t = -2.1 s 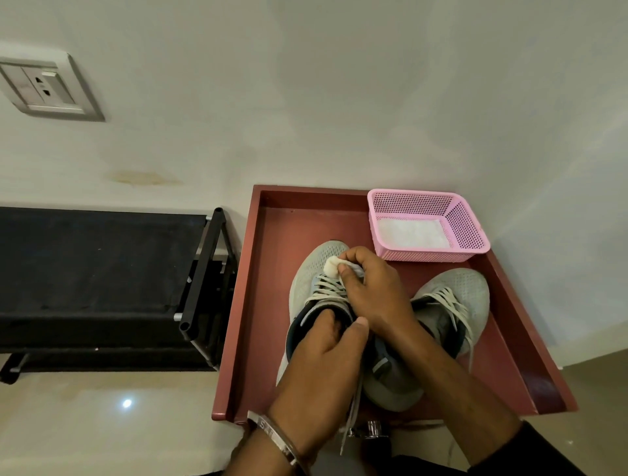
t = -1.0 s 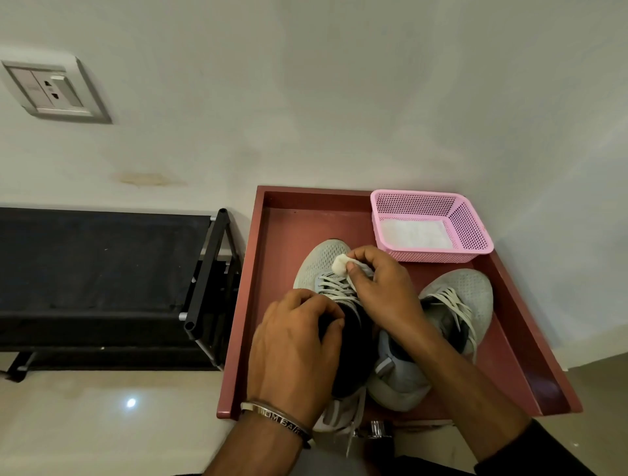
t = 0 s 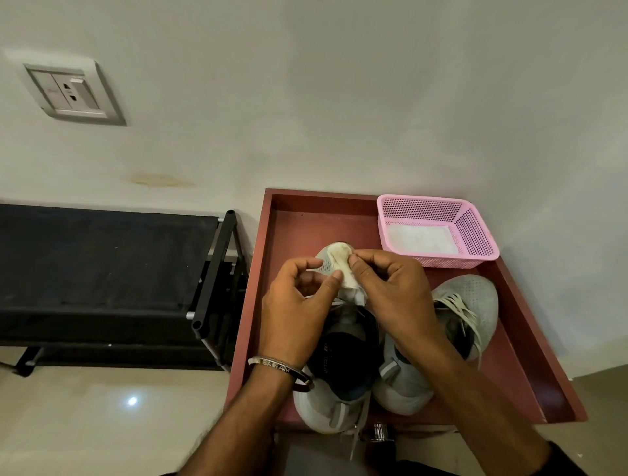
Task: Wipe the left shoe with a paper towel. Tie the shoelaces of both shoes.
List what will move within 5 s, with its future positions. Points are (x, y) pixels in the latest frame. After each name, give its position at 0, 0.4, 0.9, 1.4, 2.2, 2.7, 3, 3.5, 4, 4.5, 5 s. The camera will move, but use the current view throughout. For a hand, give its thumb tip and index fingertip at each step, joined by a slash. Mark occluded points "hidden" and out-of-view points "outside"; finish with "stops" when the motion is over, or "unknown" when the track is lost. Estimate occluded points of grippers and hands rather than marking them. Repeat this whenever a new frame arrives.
crumpled white paper towel: (342, 266) (341, 266) (343, 265) (344, 269) (319, 266) (331, 269) (333, 269) (397, 253) (409, 236) (407, 240) (408, 242)
left hand: (338, 276)/(324, 262) (345, 276)/(337, 274) (318, 269)/(321, 265) (338, 269)/(331, 261) (324, 257)/(330, 249) (314, 263)/(314, 248) (323, 271)/(313, 250) (362, 278)/(358, 258) (357, 272)/(357, 258) (341, 266)/(343, 255) (351, 321)/(349, 302)
right hand: (352, 259)/(344, 251) (352, 256)/(346, 254) (356, 251)/(353, 247) (342, 268)/(343, 255) (327, 283)/(323, 274) (344, 267)/(357, 250) (342, 274)/(337, 261) (418, 253)/(408, 244) (430, 243)/(421, 239) (421, 238)/(419, 239) (354, 342)/(359, 306)

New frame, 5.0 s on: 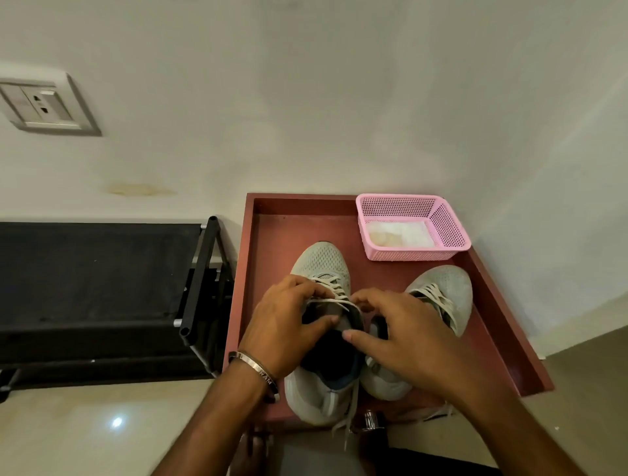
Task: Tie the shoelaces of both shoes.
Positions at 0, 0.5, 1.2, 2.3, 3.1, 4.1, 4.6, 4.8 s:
grey sneaker with white laces: (324, 324) (324, 326) (324, 326) (320, 325) (326, 323) (316, 313) (317, 314) (320, 317)
left hand: (336, 315)/(333, 298) (264, 256)/(283, 266) (306, 277)/(300, 302) (313, 283)/(313, 280) (333, 333)/(316, 303) (304, 293)/(303, 289) (322, 280)/(320, 268) (320, 277)/(328, 278)
right hand: (340, 334)/(343, 301) (354, 319)/(350, 299) (360, 274)/(367, 273) (325, 328)/(327, 303) (345, 306)/(349, 306) (336, 303)/(329, 295) (326, 274)/(326, 245) (320, 274)/(321, 233)

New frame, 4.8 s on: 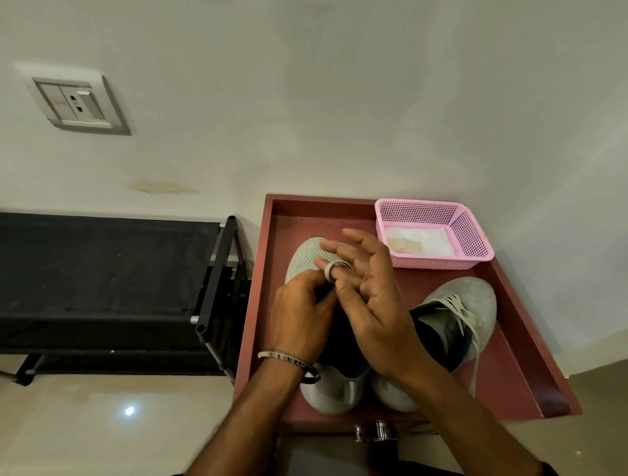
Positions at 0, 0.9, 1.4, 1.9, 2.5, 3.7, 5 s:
left hand: (338, 282)/(346, 283) (321, 282)/(336, 276) (332, 277)/(336, 272) (329, 274)/(336, 275) (328, 272)/(337, 266) (334, 284)/(339, 282) (339, 278)/(341, 272)
right hand: (340, 279)/(342, 238) (355, 255)/(342, 236) (347, 269)/(346, 273) (334, 291)/(332, 254) (361, 273)/(352, 260) (343, 288)/(324, 280) (343, 267)/(349, 242)

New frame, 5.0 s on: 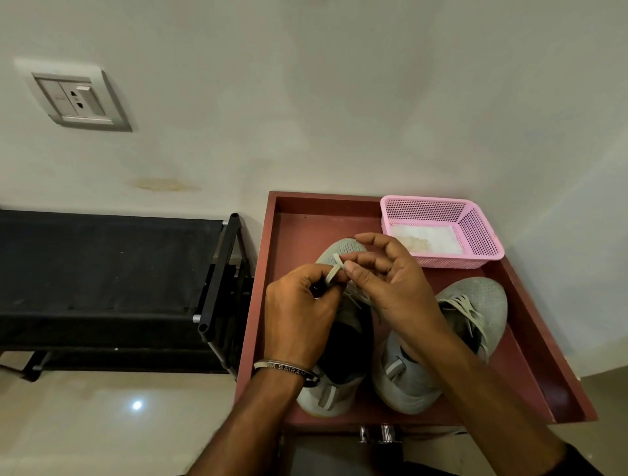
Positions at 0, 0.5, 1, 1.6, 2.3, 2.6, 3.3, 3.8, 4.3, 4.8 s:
left hand: (343, 278)/(345, 272) (340, 280)/(350, 268) (341, 278)/(350, 267) (339, 276)/(341, 263) (331, 295)/(327, 290) (335, 293)/(335, 291) (345, 276)/(348, 277) (347, 275)/(348, 299) (345, 288)/(352, 278) (342, 285)/(340, 284)
right hand: (347, 267)/(354, 241) (355, 266)/(348, 239) (368, 263)/(362, 253) (382, 260)/(375, 262) (387, 266)/(393, 274) (348, 286)/(373, 313) (355, 278)/(354, 279) (364, 263)/(353, 269) (350, 291)/(351, 288) (347, 291)/(339, 283)

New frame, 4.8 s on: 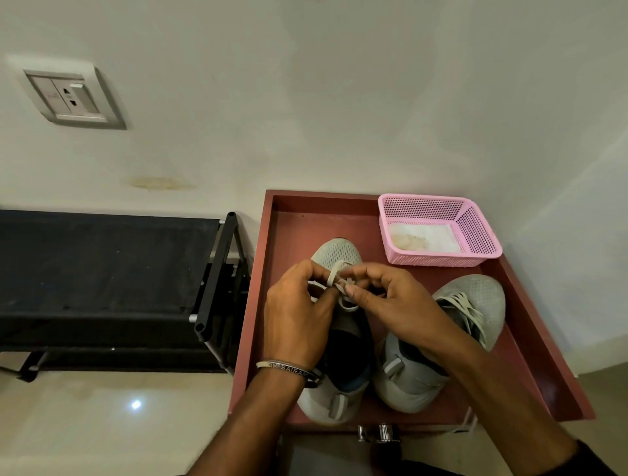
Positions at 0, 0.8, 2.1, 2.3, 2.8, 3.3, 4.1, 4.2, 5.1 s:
left hand: (339, 284)/(336, 283) (343, 286)/(339, 283) (354, 281)/(358, 285) (338, 271)/(345, 287) (337, 280)/(342, 274) (334, 288)/(336, 276) (339, 286)/(335, 285) (339, 287)/(334, 285) (341, 303)/(327, 283)
right hand: (344, 290)/(336, 282) (359, 279)/(356, 272) (343, 266)/(341, 247) (351, 277)/(342, 269) (345, 284)/(342, 282) (343, 288)/(335, 290) (346, 277)/(337, 269) (343, 287)/(332, 278) (368, 273)/(366, 259)

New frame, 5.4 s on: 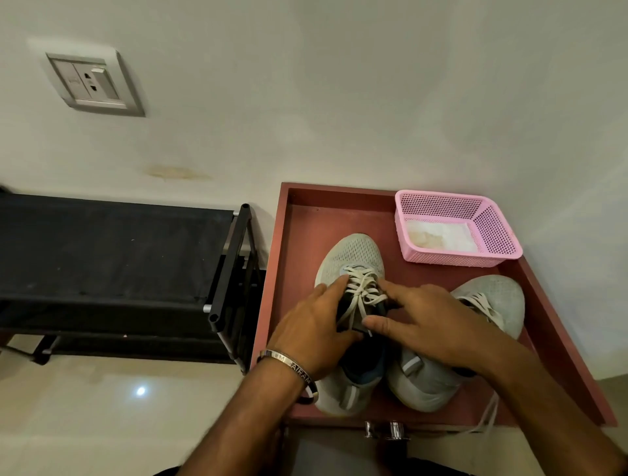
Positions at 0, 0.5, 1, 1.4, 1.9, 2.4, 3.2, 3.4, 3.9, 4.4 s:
grey sneaker with white laces: (351, 314) (324, 306) (319, 302) stops
grey sneaker with white laces: (446, 358) (446, 358) (474, 361) (506, 366) (494, 372) (489, 367) (483, 364) (488, 369) (478, 367) (473, 365)
left hand: (357, 325)/(352, 265) (313, 310)/(322, 254) (418, 304)/(427, 281) (428, 317)/(449, 301) (437, 332)/(426, 313) (416, 324)/(409, 308) (434, 337)/(428, 313) (424, 326)/(424, 311) (431, 333)/(423, 313) (431, 319)/(427, 316)
right hand: (365, 316)/(364, 291) (326, 299)/(334, 260) (436, 288)/(439, 271) (484, 326)/(500, 303) (452, 338)/(443, 301) (428, 356)/(435, 326) (438, 340)/(443, 311) (436, 342)/(440, 312) (451, 353)/(459, 339) (454, 325)/(472, 364)

